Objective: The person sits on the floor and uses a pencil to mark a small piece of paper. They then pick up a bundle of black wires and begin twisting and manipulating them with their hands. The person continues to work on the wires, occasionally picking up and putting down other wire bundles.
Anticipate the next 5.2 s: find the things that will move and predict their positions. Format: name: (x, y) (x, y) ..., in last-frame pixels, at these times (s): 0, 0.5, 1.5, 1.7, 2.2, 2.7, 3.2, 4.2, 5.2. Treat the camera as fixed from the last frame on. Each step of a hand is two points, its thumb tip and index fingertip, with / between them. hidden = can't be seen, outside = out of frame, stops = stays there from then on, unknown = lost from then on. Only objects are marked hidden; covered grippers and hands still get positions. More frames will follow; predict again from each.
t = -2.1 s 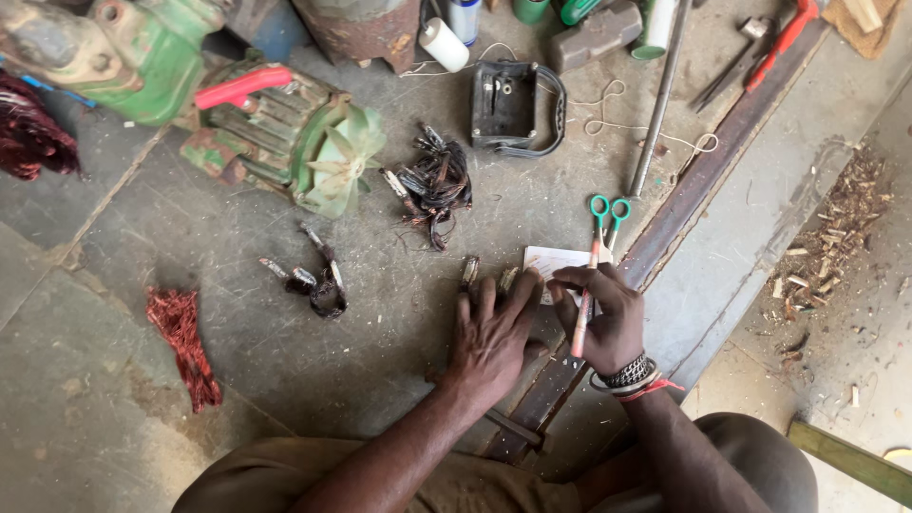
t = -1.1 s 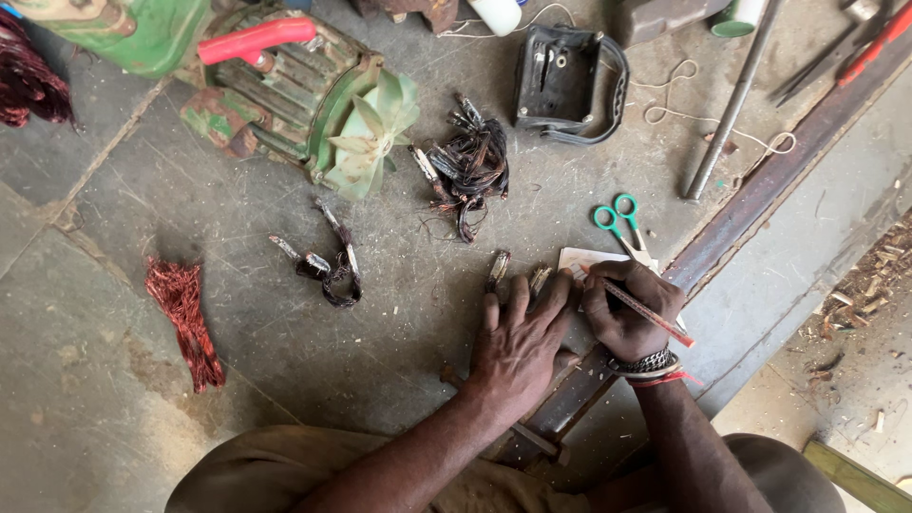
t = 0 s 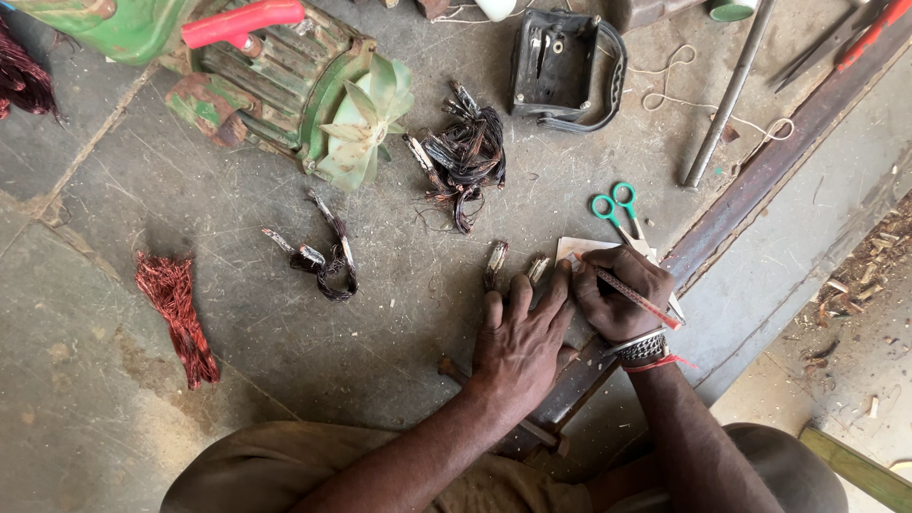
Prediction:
pink pencil: (633, 295) (631, 294) (631, 293) (636, 295) (637, 296) (691, 294) (641, 293) stops
small white paper: (576, 251) (576, 251) (576, 251) (576, 251) (576, 251) (576, 251) (576, 251) (576, 251) (604, 237)
curved black wire bundle with white ends: (510, 274) (510, 274) (510, 274) (510, 274) (510, 274) (510, 274) (510, 274) (538, 270) (511, 257)
left hand: (570, 351)/(564, 285) (570, 349)/(563, 283) (569, 351)/(561, 284) (570, 352)/(562, 286) (568, 353)/(562, 286) (576, 345)/(578, 271) (582, 362)/(584, 293) (528, 264)/(511, 233) (551, 277)/(544, 249)
right hand: (586, 267)/(588, 256) (586, 265)/(590, 257) (586, 264)/(589, 258) (590, 266)/(593, 260) (590, 268)/(594, 264) (624, 246)/(622, 241) (610, 292)/(632, 283) (570, 262)/(579, 232) (624, 232)/(634, 206)

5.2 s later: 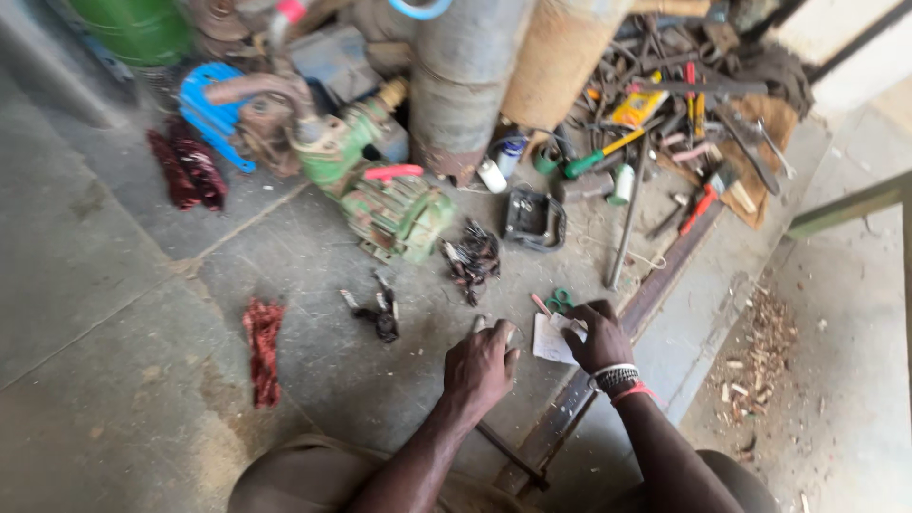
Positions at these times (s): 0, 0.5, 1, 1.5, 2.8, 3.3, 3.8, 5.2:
pink pencil: (544, 308) (544, 308) (572, 302) (594, 358) stops
small white paper: (553, 338) (559, 330) (605, 371) stops
curved black wire bundle with white ends: (487, 326) (488, 339) (488, 339) (488, 339) (518, 358) (524, 368) (513, 361) (552, 385)
left hand: (517, 351)/(509, 331) (547, 405)/(549, 350) (559, 395)/(543, 345) (533, 360)/(523, 325) (500, 365)/(481, 328) (499, 373)/(484, 339) (486, 359)/(484, 346) (526, 382)/(526, 362)
right hand: (565, 332)/(568, 314) (550, 348)/(557, 296) (563, 338)/(565, 327) (560, 345)/(564, 331) (532, 337)/(526, 332) (534, 331)/(529, 327) (536, 329)/(534, 324) (571, 372)/(563, 373)

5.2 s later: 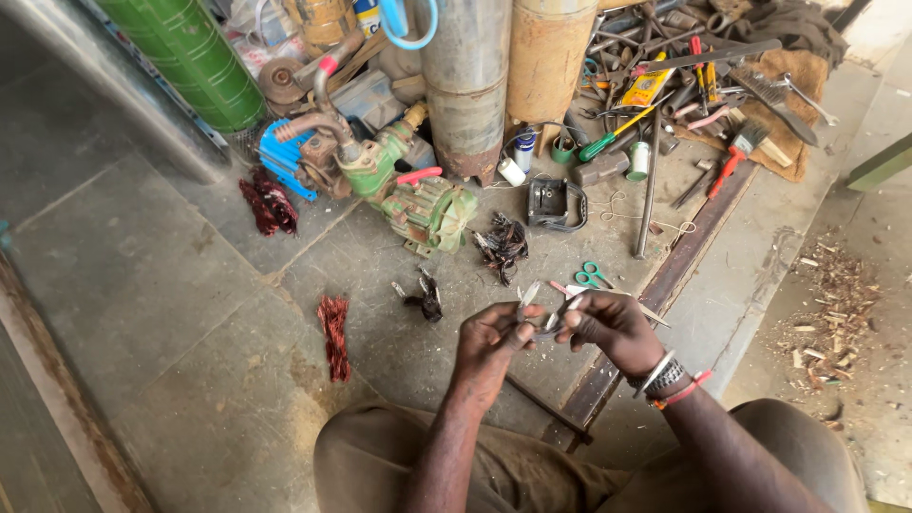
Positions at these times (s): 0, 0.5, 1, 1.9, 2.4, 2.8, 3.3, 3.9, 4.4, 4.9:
curved black wire bundle with white ends: (542, 321) (579, 339) (583, 366) (572, 360) (575, 370) (571, 351) (576, 365) (589, 384) (565, 350) (523, 373)
left hand: (526, 327)/(528, 311) (568, 356)/(569, 329) (572, 374)/(581, 364) (556, 355)/(574, 367) (559, 369)/(561, 385) (554, 351)/(557, 377) (566, 346)/(565, 363) (575, 379)/(566, 407) (557, 347)/(548, 350) (525, 354)/(533, 357)
right hand: (571, 320)/(566, 322) (613, 332)/(602, 334) (599, 352)/(596, 345) (592, 363)/(584, 341) (604, 372)/(582, 352) (598, 360)/(587, 342) (596, 385)/(592, 392) (606, 402)/(609, 385) (591, 354)/(576, 347) (561, 341)/(591, 313)

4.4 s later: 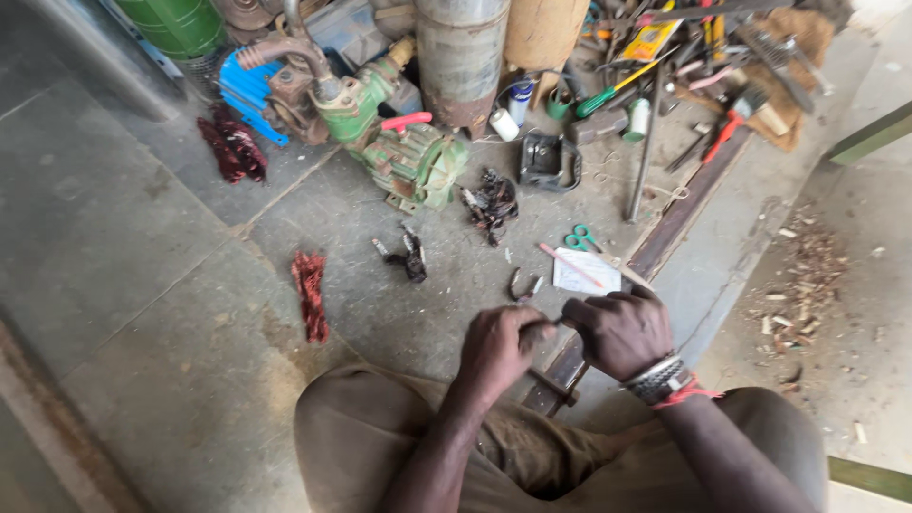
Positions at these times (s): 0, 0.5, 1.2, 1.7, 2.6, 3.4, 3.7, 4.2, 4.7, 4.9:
curved black wire bundle with white ends: (559, 322) (510, 344) (474, 319) (472, 323) (473, 320) (476, 313) (480, 313) (479, 315) (473, 317) (478, 307)
rusty metal rod with flat head: (542, 378) (542, 378) (587, 311) (453, 290) (458, 302) (480, 284) (500, 279) (487, 288) (474, 296) (551, 346)
left hand: (550, 319)/(539, 322) (513, 325)/(520, 328) (520, 397)/(484, 343) (519, 389)/(488, 347) (536, 395)/(497, 346) (528, 384)/(502, 344) (529, 381)/(501, 343) (536, 391)/(501, 346) (535, 388)/(501, 348) (487, 338)/(485, 337)
right hand: (584, 326)/(569, 319) (551, 313)/(583, 284) (577, 317)/(573, 309) (471, 292)/(465, 285) (486, 309)/(480, 305) (473, 293)/(479, 289) (478, 287)/(477, 281) (474, 299)/(470, 294) (501, 323)/(506, 310) (580, 369)/(578, 358)

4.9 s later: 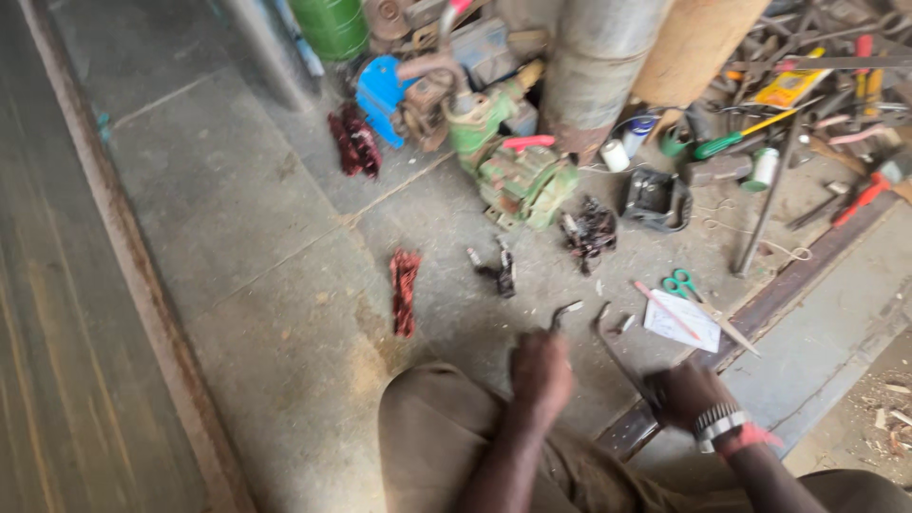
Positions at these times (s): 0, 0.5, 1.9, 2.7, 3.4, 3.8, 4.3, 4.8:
curved black wire bundle with white ends: (557, 318) (556, 326) (629, 338) (627, 347) (636, 363) (629, 359) (646, 361) (630, 355)
rusty metal rod with flat head: (628, 370) (646, 379) (667, 434) stops
left hand: (563, 350)/(559, 349) (556, 342)/(545, 331) (630, 343)/(632, 329) (628, 348)/(630, 339) (640, 362)/(644, 367) (631, 365)/(623, 350) (631, 370)/(621, 367) (630, 351)/(628, 358)
right hand: (655, 400)/(654, 389) (642, 390)/(645, 367) (643, 350)/(650, 347) (639, 364)/(627, 366) (645, 380)/(642, 401) (644, 369)/(640, 360) (649, 374)/(645, 362) (648, 368)/(636, 361)

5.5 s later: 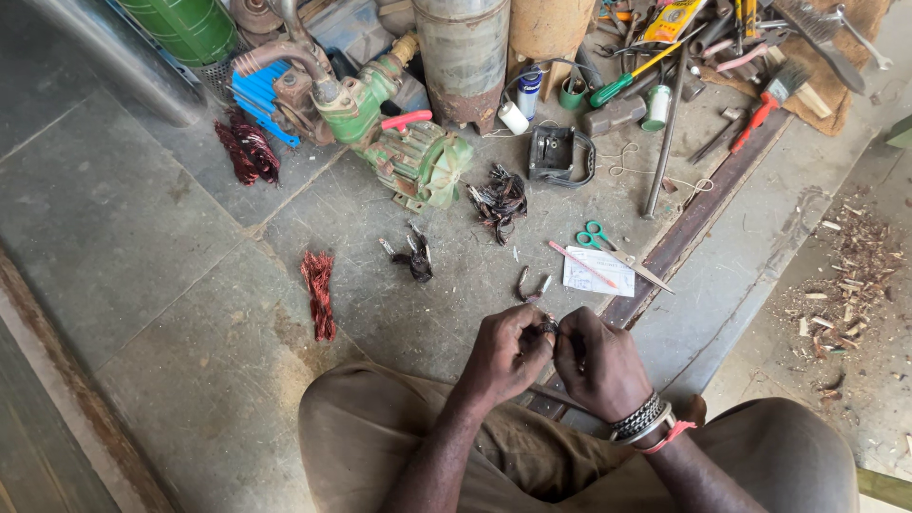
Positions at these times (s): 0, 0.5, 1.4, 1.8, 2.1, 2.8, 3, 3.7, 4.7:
curved black wire bundle with white ends: (547, 329) (546, 335) (562, 337) (568, 345) (552, 341) (540, 372) (539, 371) (541, 369) (563, 353)
left hand: (548, 335)/(545, 332) (544, 329)/(542, 318) (551, 347)/(541, 343) (552, 353)/(543, 353) (551, 339)/(541, 342) (533, 376)/(518, 385) (536, 369)/(522, 381) (545, 370)/(535, 364) (558, 372)/(552, 355)
right hand: (563, 340)/(569, 330) (561, 338)/(554, 334) (563, 347)/(571, 345) (570, 346)/(577, 342) (563, 346)/(566, 349) (546, 383)/(553, 375) (547, 375)/(557, 378) (558, 379)/(561, 373) (565, 360)/(556, 371)

